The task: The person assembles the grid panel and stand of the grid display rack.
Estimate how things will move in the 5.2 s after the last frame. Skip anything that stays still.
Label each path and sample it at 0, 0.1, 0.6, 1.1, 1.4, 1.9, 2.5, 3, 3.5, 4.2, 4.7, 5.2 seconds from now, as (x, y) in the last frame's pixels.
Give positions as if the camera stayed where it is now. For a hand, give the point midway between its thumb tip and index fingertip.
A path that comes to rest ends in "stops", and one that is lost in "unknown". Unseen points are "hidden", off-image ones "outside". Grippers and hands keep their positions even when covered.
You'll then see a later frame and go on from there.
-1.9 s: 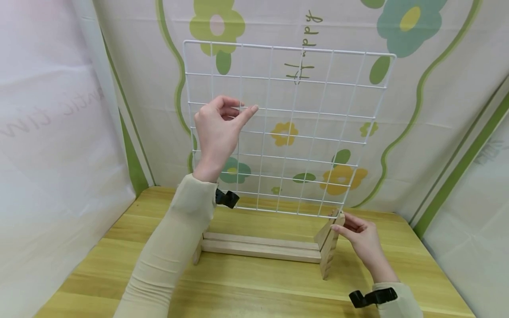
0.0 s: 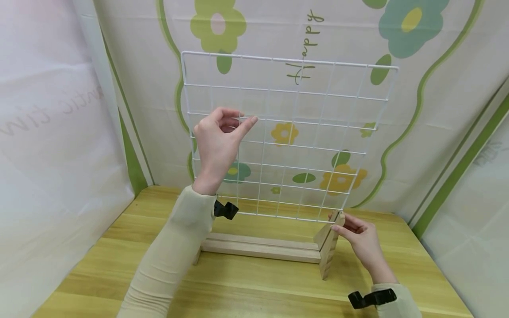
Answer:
white wire grid panel: (278, 145) (278, 146) (274, 154) (273, 158) (273, 159) (273, 161) (273, 162) (273, 163) (272, 165) (272, 172) (271, 179) (271, 186)
left hand: (249, 117) (249, 118) (247, 128) (246, 135) (246, 136) (246, 137) (231, 141) (191, 142) (194, 147) (195, 155) (196, 164) (196, 171)
right hand: (337, 221) (337, 222) (338, 222) (339, 220) (338, 219) (354, 184) (357, 167) (357, 167) (355, 170) (352, 178) (349, 185) (346, 192)

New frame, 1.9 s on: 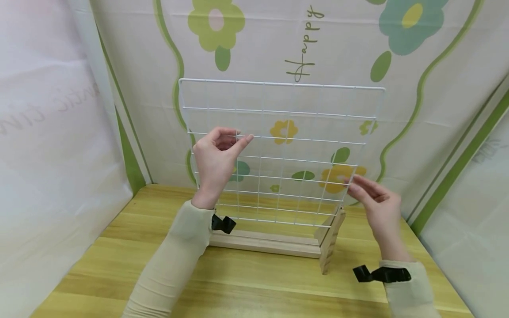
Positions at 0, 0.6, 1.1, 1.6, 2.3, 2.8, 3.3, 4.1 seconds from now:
white wire grid panel: (272, 159) (272, 161) (272, 161) (271, 164) (270, 170) (270, 178) (270, 184) (270, 187)
left hand: (244, 135) (230, 139) (190, 140) (192, 146) (194, 153) (194, 162) (195, 169) (198, 175)
right hand: (353, 183) (356, 165) (356, 165) (354, 168) (352, 176) (348, 184) (345, 190) (344, 196)

